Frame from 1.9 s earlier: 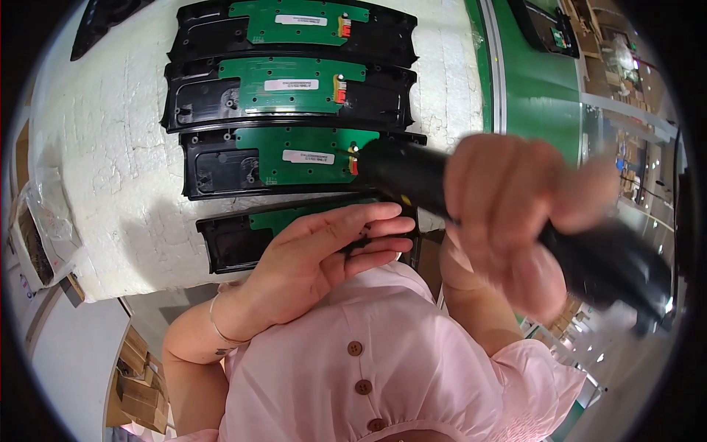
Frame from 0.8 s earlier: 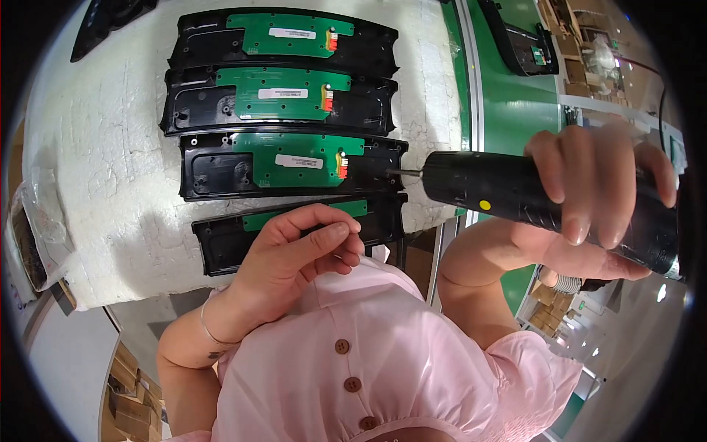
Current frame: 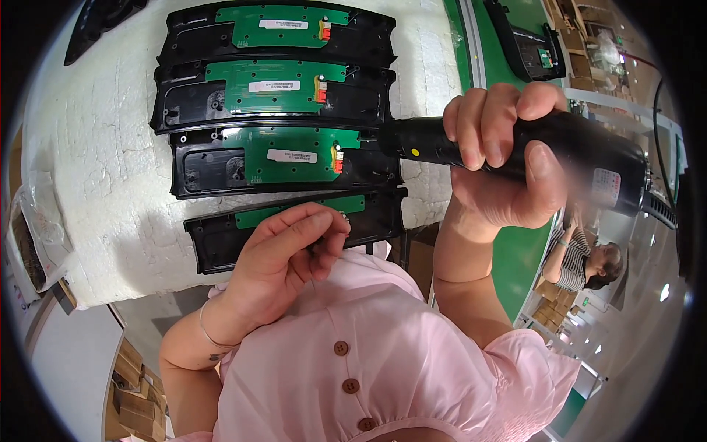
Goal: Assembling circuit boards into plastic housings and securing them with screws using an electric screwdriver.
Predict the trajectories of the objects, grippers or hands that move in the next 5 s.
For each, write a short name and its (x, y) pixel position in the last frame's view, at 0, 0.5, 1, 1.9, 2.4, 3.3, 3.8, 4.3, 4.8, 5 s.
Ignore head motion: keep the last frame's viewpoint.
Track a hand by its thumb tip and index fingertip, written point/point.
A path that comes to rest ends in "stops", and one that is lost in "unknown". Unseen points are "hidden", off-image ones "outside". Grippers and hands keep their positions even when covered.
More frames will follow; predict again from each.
black electric screwdriver: (517, 152) (512, 144) (515, 146) (514, 148) (531, 163) (543, 204) (551, 162) (503, 147) (186, 111) (193, 77)
handful of small black screws: (314, 248) (274, 170) (277, 170) (287, 177) (289, 179) (311, 213) (162, 264) (95, 291) (145, 273) (161, 264)
left hand: (318, 214)/(343, 224) (264, 135)/(299, 129) (268, 136)/(304, 128) (288, 139)/(320, 136) (289, 139)/(322, 138) (328, 159)/(356, 173) (74, 279)/(78, 269) (72, 277)/(73, 257) (120, 249)/(137, 243) (139, 237)/(162, 229)
right hand: (537, 159)/(529, 100) (519, 162)/(501, 105) (541, 168)/(526, 107) (530, 160)/(522, 98) (580, 192)/(578, 131) (641, 287)/(638, 235) (646, 227)/(627, 134) (661, 219)/(593, 44) (181, 88)/(138, 9) (171, 71)/(148, 16)

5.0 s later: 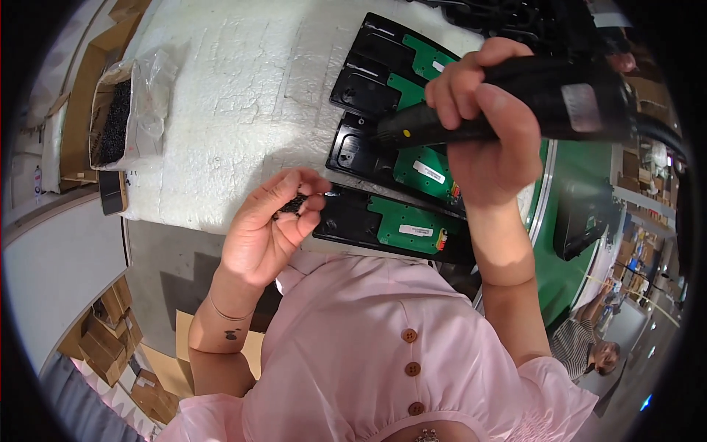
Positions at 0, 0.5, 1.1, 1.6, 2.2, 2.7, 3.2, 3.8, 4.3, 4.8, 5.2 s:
black electric screwdriver: (503, 108) (561, 220) (576, 266) (580, 219) (578, 200) (580, 281) (576, 257) (563, 230) (556, 232) (569, 282) (565, 282)
handful of small black screws: (291, 206) (368, 208) (424, 225) (441, 244) (428, 225) (436, 219) (446, 249) (421, 232) (419, 229) (418, 216) (423, 235)
left hand: (280, 172)/(308, 176) (370, 169)/(391, 168) (428, 185)/(446, 195) (455, 220)/(470, 227) (454, 229)/(459, 228) (457, 217)/(466, 213) (460, 214)/(477, 227) (446, 225)/(458, 238) (444, 223)/(458, 235) (441, 212)/(449, 218) (438, 210)/(445, 215)
right hand: (498, 98)/(482, 51) (621, 301)/(648, 223) (604, 342)/(634, 302) (582, 229)/(593, 197) (571, 199)/(573, 172) (605, 341)/(623, 316) (588, 309)/(608, 274) (551, 248)/(562, 212) (528, 249)/(549, 218) (595, 344)/(619, 315) (595, 348)/(617, 319)

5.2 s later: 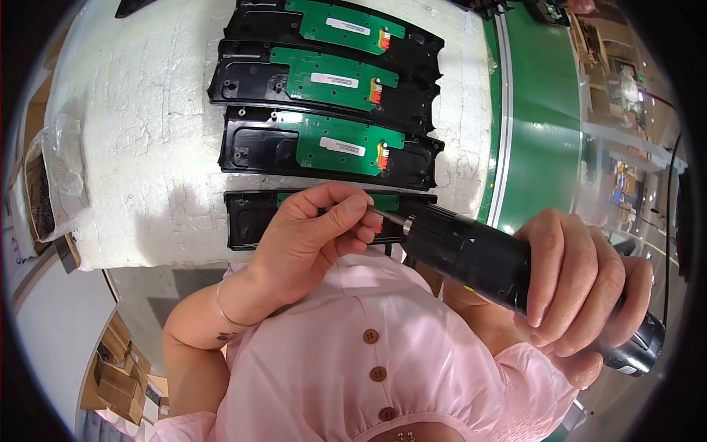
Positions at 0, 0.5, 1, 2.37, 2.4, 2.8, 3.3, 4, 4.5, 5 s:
black electric screwdriver: (530, 281) (496, 208) (476, 203) (434, 194) (426, 194) (412, 204) (364, 199) (458, 262) (506, 279) (506, 211)
handful of small black screws: (339, 229) (354, 252) (323, 230) (324, 250) (323, 250) (295, 239) (302, 261) (279, 231) (306, 234) (330, 236)
left hand: (351, 195)/(364, 199) (369, 221)/(398, 216) (357, 227)/(369, 222) (325, 221)/(354, 220) (324, 220)/(351, 221) (319, 227)/(336, 235) (307, 226)/(344, 225) (267, 188)/(299, 173) (292, 197)/(317, 187) (331, 193)/(369, 195)
right hand: (571, 381)/(608, 335) (531, 262)/(551, 192) (466, 238)/(482, 172) (423, 239)/(432, 133) (413, 242)/(427, 139) (369, 253)/(399, 154) (346, 236)/(339, 100) (542, 406)/(616, 317) (562, 405)/(626, 336) (540, 264)/(580, 187)

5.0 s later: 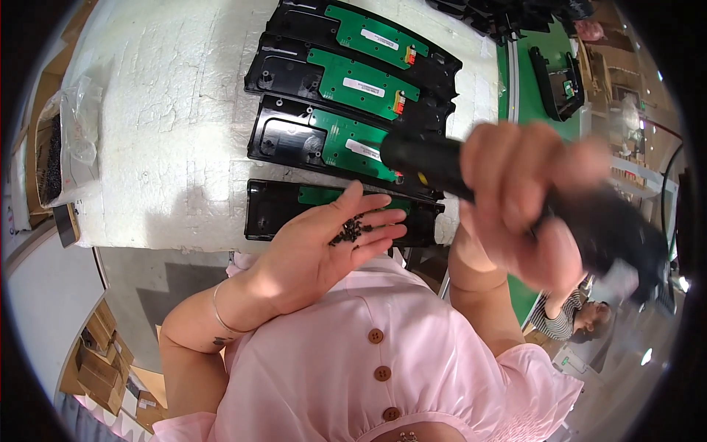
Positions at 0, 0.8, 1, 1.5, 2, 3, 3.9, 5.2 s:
black electric screwdriver: (525, 199) (496, 134) (510, 167) (529, 257) (533, 214) (526, 140) (464, 78) (564, 243)
handful of small black screws: (350, 231) (320, 207) (323, 199) (343, 204) (364, 209) hidden (351, 227) hidden
left hand: (357, 189)/(389, 196) (353, 203)/(363, 195) (347, 192)/(360, 182) (340, 162)/(356, 169) (361, 170)/(394, 175) (344, 173)/(359, 165) (354, 191)/(391, 196) (418, 247)/(417, 257)
right hand: (551, 241)/(579, 181) (452, 139)/(456, 91) (526, 193)/(538, 127) (566, 378)/(611, 323) (565, 291)/(604, 226) (546, 170)/(559, 121) (449, 90)/(424, 8) (571, 240)/(582, 214)

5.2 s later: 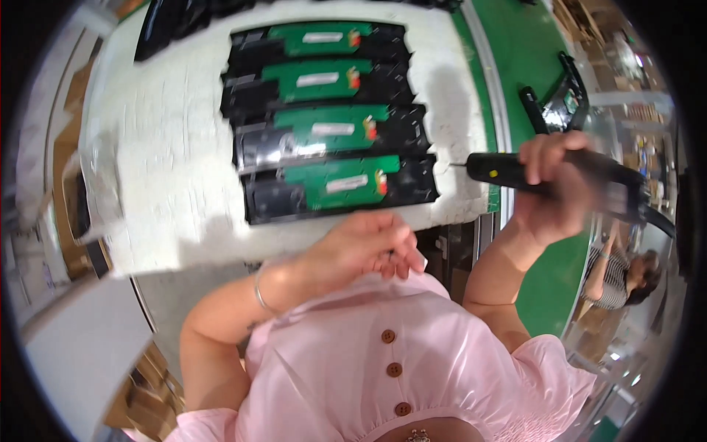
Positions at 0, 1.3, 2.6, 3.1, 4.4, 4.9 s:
black electric screwdriver: (558, 177) (512, 150) (488, 148) (495, 146) (553, 262) (578, 248)
left hand: (402, 230)/(409, 242) (365, 165)/(372, 169) (378, 148)/(380, 152) (365, 144)/(379, 148) (367, 195)/(371, 167) (376, 205)/(379, 156)
right hand: (563, 170)/(565, 135) (494, 143)/(507, 133) (479, 153)/(491, 132) (479, 147)/(495, 132) (527, 293)/(539, 230) (544, 271)/(557, 215)

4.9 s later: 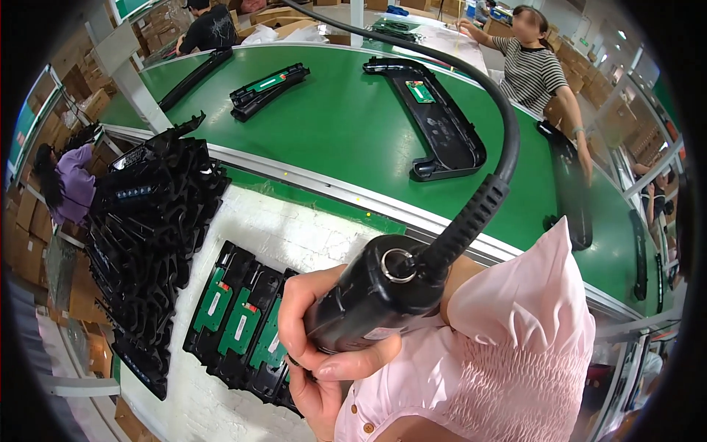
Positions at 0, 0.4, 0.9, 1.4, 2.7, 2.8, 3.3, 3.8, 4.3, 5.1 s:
black electric screwdriver: (370, 296) (364, 299) (358, 292) (361, 274) (292, 339) (311, 332) (383, 316) (384, 334) (380, 342) (337, 277)
left hand: (316, 360)/(293, 333) (309, 360)/(291, 335) (304, 358)/(290, 331) (307, 364)/(322, 343) (333, 363)/(333, 357) (336, 362)/(334, 356) (293, 350)/(283, 332) (320, 404)/(305, 384) (315, 390)/(310, 371) (336, 359)/(340, 345)
right hand: (328, 376)/(302, 349) (323, 379)/(294, 350) (316, 366)/(288, 337) (318, 346)/(294, 313) (290, 367)/(273, 343) (292, 369)/(276, 351) (314, 400)/(274, 366) (327, 408)/(297, 381) (346, 395)/(320, 376) (314, 336)/(281, 309)

